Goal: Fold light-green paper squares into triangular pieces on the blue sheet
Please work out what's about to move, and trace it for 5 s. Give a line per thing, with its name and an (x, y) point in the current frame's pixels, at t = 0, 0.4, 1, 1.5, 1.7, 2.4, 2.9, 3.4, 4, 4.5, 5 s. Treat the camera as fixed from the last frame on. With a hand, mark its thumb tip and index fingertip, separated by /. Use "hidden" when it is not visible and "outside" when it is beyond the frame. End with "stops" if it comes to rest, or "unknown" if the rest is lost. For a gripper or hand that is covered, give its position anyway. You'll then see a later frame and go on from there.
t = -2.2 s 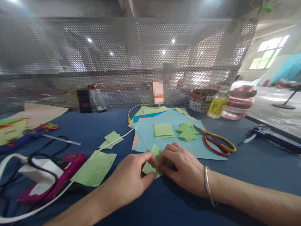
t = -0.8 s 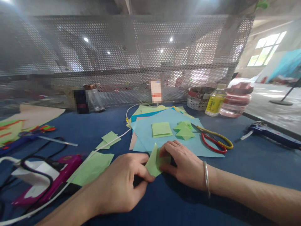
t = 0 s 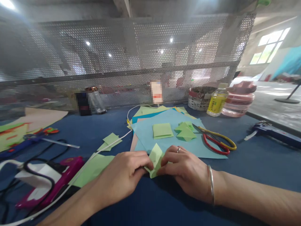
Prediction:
light-green folded paper: (155, 161) (154, 167) (156, 167) (155, 168) (154, 168) (155, 166) (155, 166) stops
left hand: (144, 168)/(152, 175) (150, 178)/(152, 185) (152, 171)/(148, 177) (153, 170)/(148, 179) (154, 172)/(148, 180) (150, 170)/(148, 174) (146, 171)/(148, 169) (147, 170)/(144, 168) (144, 170)/(143, 171) (143, 166)/(137, 168) (141, 168)/(147, 178)
right hand: (171, 168)/(155, 178) (166, 183)/(154, 190) (167, 184)/(156, 191) (167, 185)/(156, 191) (167, 185)/(157, 191) (165, 185)/(159, 191) (166, 182)/(154, 186) (165, 185)/(152, 189) (164, 186)/(151, 189) (165, 188)/(153, 193) (167, 185)/(150, 193)

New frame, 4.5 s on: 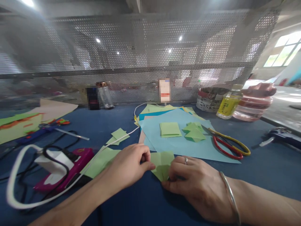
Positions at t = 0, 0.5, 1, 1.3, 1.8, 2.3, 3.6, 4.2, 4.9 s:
light-green folded paper: (162, 165) (163, 165) (161, 164) (160, 164) (163, 165) (167, 159) (165, 169) stops
left hand: (151, 163)/(146, 164) (150, 165)/(157, 175) (145, 190)/(154, 193) (144, 189)/(148, 188) (142, 165)/(149, 172) (170, 176)/(166, 173) (144, 189)/(157, 195) (145, 186)/(150, 200) (150, 193)/(161, 200)
right hand: (176, 188)/(163, 191) (179, 185)/(161, 190) (179, 186)/(163, 191) (180, 186)/(164, 192) (181, 156)/(166, 150) (174, 154)/(171, 159) (168, 179)/(175, 180) (171, 171)/(177, 176) (171, 173)/(174, 175)

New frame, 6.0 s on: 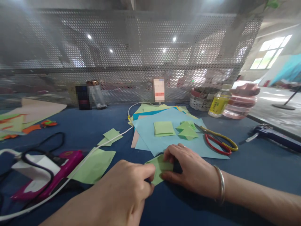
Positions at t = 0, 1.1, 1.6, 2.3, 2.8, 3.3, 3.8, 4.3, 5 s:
light-green folded paper: (159, 169) (161, 168) (164, 167) (167, 177) (166, 171) (164, 170) (162, 170) (162, 169) (163, 166)
left hand: (140, 189)/(142, 206) (144, 197)/(147, 205) (146, 184)/(150, 195) (156, 182)/(160, 190) (152, 186)/(168, 191) (150, 191)/(169, 197) (148, 191)/(166, 196) (149, 191)/(166, 198) (152, 189)/(170, 185)
right hand: (165, 175)/(168, 163) (171, 175)/(165, 159) (183, 157)/(163, 150) (178, 173)/(171, 184) (179, 173)/(171, 180) (168, 168)/(171, 171) (166, 169)/(170, 169) stops

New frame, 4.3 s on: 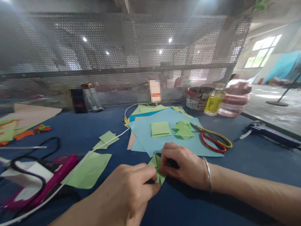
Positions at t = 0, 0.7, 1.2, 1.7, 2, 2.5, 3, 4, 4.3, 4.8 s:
left hand: (144, 192)/(161, 199) (146, 190)/(165, 185) (149, 192)/(167, 187) (149, 193)/(165, 190) (151, 191)/(166, 190) (148, 191)/(165, 194) (147, 192)/(165, 195) (145, 183)/(154, 192) (144, 184)/(159, 190) (143, 184)/(160, 187)
right hand: (162, 168)/(166, 169) (164, 168)/(166, 168) (163, 170)/(163, 161) (165, 169)/(163, 156) (163, 177)/(162, 157) (164, 176)/(163, 155) (172, 166)/(163, 155) (165, 180)/(163, 182) (166, 177)/(161, 182) (166, 178)/(163, 183)

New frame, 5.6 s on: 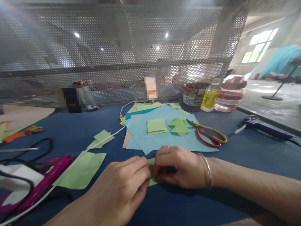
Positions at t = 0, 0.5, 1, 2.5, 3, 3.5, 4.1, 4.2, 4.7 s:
left hand: (146, 175)/(148, 184) (145, 179)/(151, 190) (145, 182)/(153, 193) (144, 191)/(150, 197) (143, 192)/(149, 200) (144, 188)/(148, 200) (149, 183)/(151, 193) (148, 183)/(152, 190) (145, 182)/(150, 195)
right hand: (158, 177)/(157, 180) (162, 175)/(160, 184) (167, 176)/(161, 184) (172, 187)/(162, 190) (172, 184)/(171, 189) (170, 172)/(167, 181) (166, 168)/(162, 172) (165, 169)/(162, 174) (165, 172)/(156, 178)

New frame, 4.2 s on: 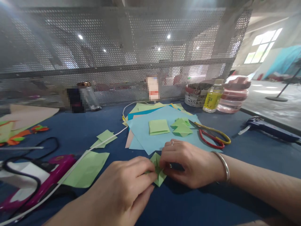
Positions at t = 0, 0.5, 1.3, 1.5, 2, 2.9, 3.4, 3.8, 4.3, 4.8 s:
left hand: (152, 183)/(155, 190) (149, 182)/(154, 195) (151, 183)/(160, 192) (151, 183)/(161, 191) (153, 185)/(161, 192) (152, 187)/(159, 195) (153, 185)/(157, 195) (150, 189)/(155, 199) (149, 191)/(155, 202) (150, 192)/(154, 201)
right hand: (169, 169)/(166, 174) (168, 172)/(159, 179) (170, 171)/(167, 182) (171, 171)/(167, 182) (172, 170)/(169, 181) (175, 173)/(171, 183) (175, 183)/(171, 187) (175, 180)/(173, 185) stops

